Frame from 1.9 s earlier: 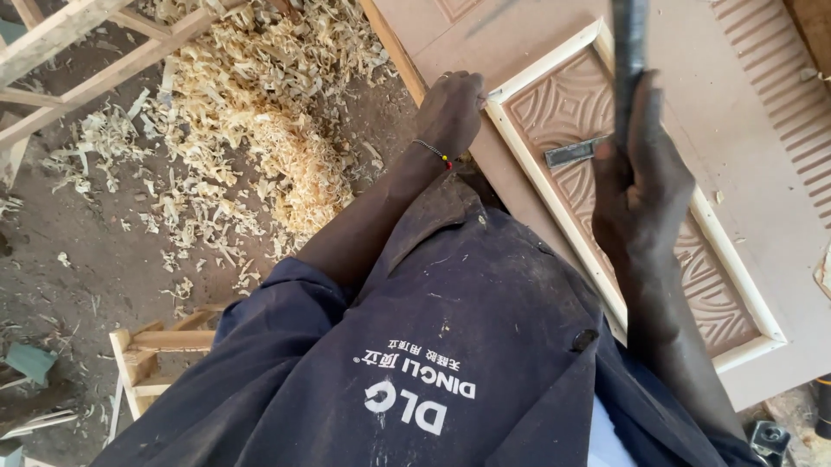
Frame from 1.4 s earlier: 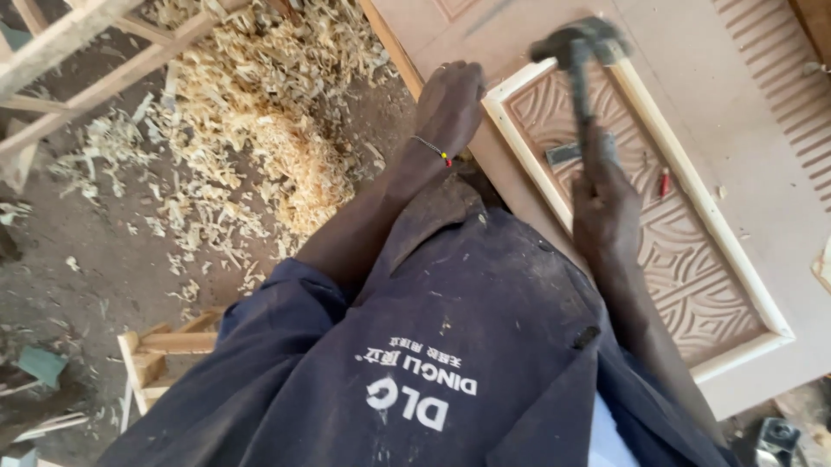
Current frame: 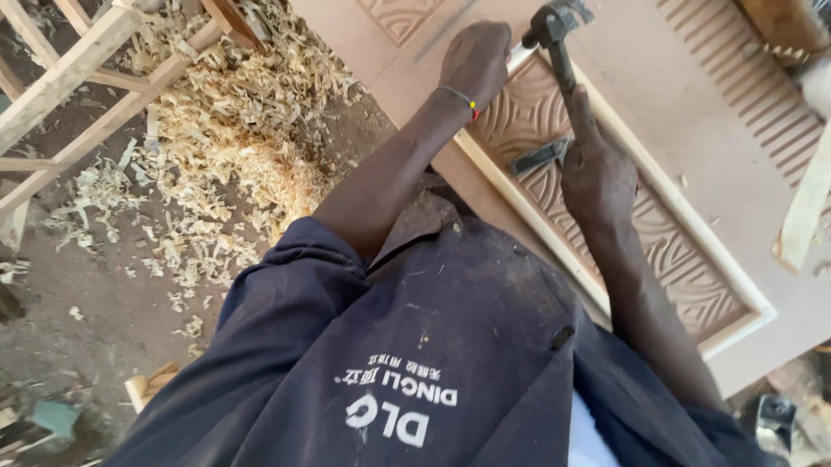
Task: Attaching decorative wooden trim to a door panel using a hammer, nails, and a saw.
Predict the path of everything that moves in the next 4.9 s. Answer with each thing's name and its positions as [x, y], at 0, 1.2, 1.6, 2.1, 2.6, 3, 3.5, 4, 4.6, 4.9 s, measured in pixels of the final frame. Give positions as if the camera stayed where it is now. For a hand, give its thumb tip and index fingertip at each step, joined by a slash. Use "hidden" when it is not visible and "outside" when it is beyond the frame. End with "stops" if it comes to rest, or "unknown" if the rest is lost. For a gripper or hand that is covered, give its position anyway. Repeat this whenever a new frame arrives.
claw hammer: [566, 78] [644, 14] [638, 17] [538, 132] [496, 172] [684, 111] [715, 100] stops
metal hand plane: [774, 425] [774, 425] [774, 425] [774, 425] [774, 425] [774, 425] [774, 425] [774, 425] [785, 465] outside
left hand: [486, 63]/[496, 62] outside [472, 22]/[457, 24] [415, 48]/[409, 47] [380, 61]/[384, 57] [496, 96]/[501, 77] [500, 86]/[500, 75] [503, 85]/[506, 76] stops
right hand: [582, 144]/[584, 84] [650, 64]/[671, 3] [657, 45]/outside [563, 140]/[542, 109] [517, 190]/[497, 166] [673, 134]/[688, 92] [672, 188]/[675, 180] outside outside outside

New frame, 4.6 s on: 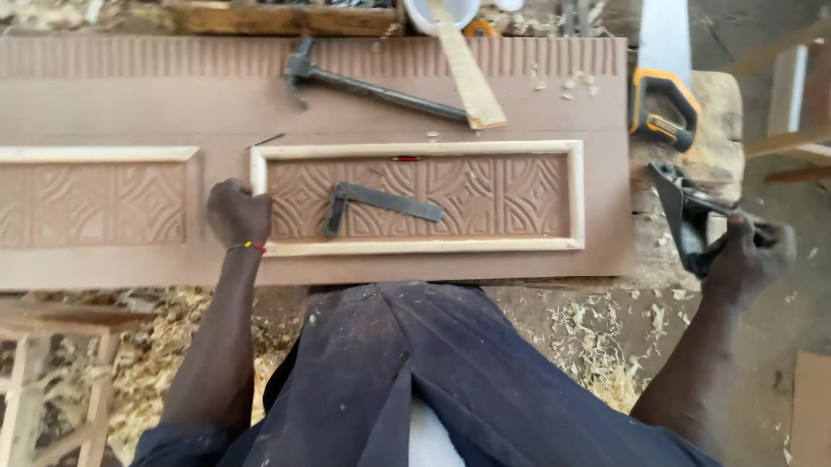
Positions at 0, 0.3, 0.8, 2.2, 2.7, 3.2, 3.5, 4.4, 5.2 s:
metal hand plane: [701, 221] [621, 129] [567, 89] hidden hidden hidden hidden [540, 94] [540, 94]
long pale wooden trim strip: hidden hidden hidden outside outside outside outside [231, 414] [177, 341]
metal try square: [373, 198] [373, 198] [373, 198] hidden hidden hidden hidden [359, 174] [340, 153]
left hand: [254, 200]/[254, 195] [255, 198]/[254, 195] [260, 197]/[252, 195] outside outside outside outside [250, 317]/[274, 309] [242, 297]/[247, 291]
right hand: [721, 214]/[740, 225] [670, 111]/[672, 124] [605, 81]/[606, 93] unknown

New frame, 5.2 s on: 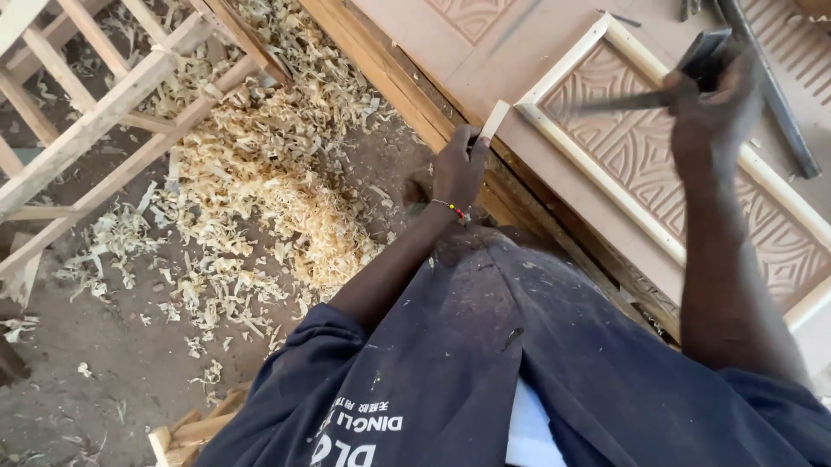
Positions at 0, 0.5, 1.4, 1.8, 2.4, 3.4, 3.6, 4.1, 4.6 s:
long pale wooden trim strip: [491, 126] [518, 120] [517, 110] [453, 212] [455, 211] [440, 224] [438, 223] stops
metal try square: [662, 93] [492, 102] [488, 99] stops
short red pencil: [711, 141] [711, 141] hidden hidden hidden [636, 150] [598, 150] [530, 121] [506, 107]
left hand: [483, 136]/[482, 135] [505, 143]/[488, 113] stops
right hand: [663, 79]/[685, 65] [527, 132]/[539, 133] [721, 163]/[716, 132] [718, 146]/[716, 136] [730, 157]/[722, 139] [643, 155]/[644, 149] [608, 152]/[610, 155] [545, 127]/[541, 128] [510, 109]/[511, 112]

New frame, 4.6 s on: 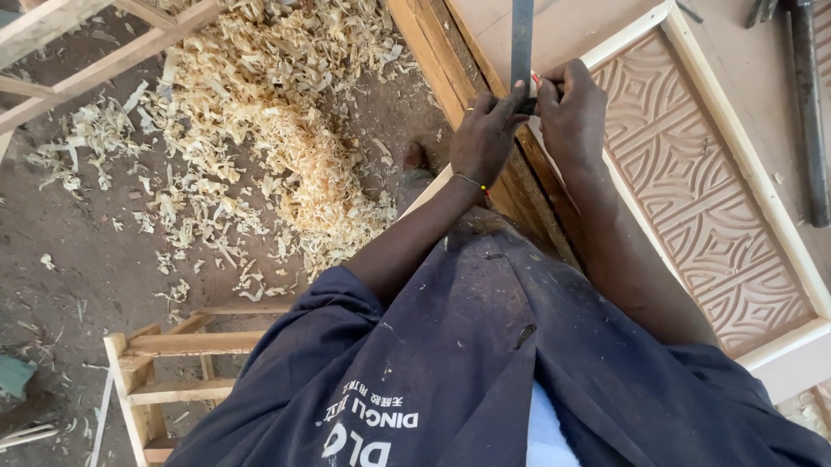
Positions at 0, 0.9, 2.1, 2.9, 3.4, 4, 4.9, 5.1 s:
long pale wooden trim strip: [430, 191] [430, 194] [424, 208] [400, 206] [392, 204] [389, 194] stops
metal try square: [521, 62] [521, 68] [607, 52] [539, 86] [513, 94] stops
short red pencil: [538, 80] [534, 28] [632, 69] [573, 85] [568, 76] [531, 60] [527, 80] [525, 73]
left hand: [524, 117]/[522, 81] [522, 119]/[521, 85] [488, 226]/[476, 222] [494, 111]/[451, 75] [501, 100]/[488, 79] [504, 95]/[491, 76] [504, 90]/[489, 70] [507, 87]/[488, 71]
right hand: [543, 82]/[542, 85] [550, 42]/[530, 31] [595, 106]/[606, 106] [542, 122]/[563, 106] [526, 115]/[553, 104] [541, 68]/[547, 64] [533, 83]/[536, 78] [535, 62]/[535, 66]

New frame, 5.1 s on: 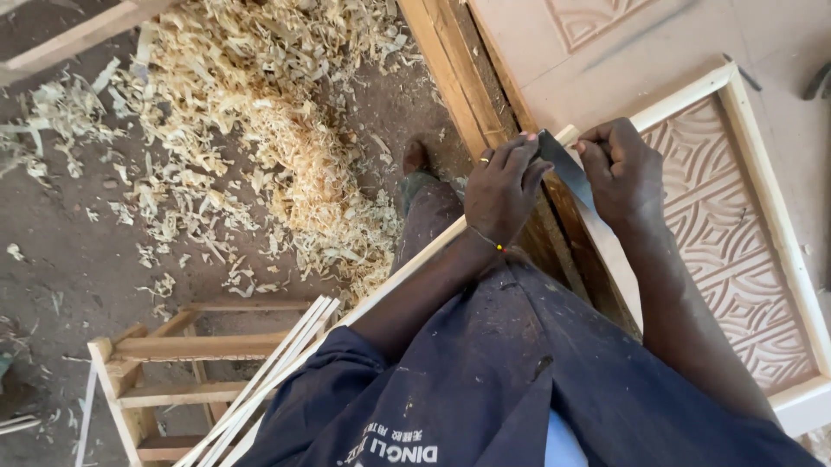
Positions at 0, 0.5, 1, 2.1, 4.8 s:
long pale wooden trim strip: [418, 261] [442, 248] [545, 144] [558, 207] outside
metal try square: [561, 161] [561, 153] [690, 145] [705, 184] [705, 184]
short red pencil: [576, 147] [587, 139] hidden [715, 149] [715, 149]
left hand: [555, 160]/[534, 138] [559, 163]/[538, 139] [546, 152]/[526, 145] [691, 192]/[649, 211] outside
right hand: [587, 135]/[587, 136] [587, 161]/[584, 152] [682, 186]/[716, 161] [790, 401]/[804, 394] outside

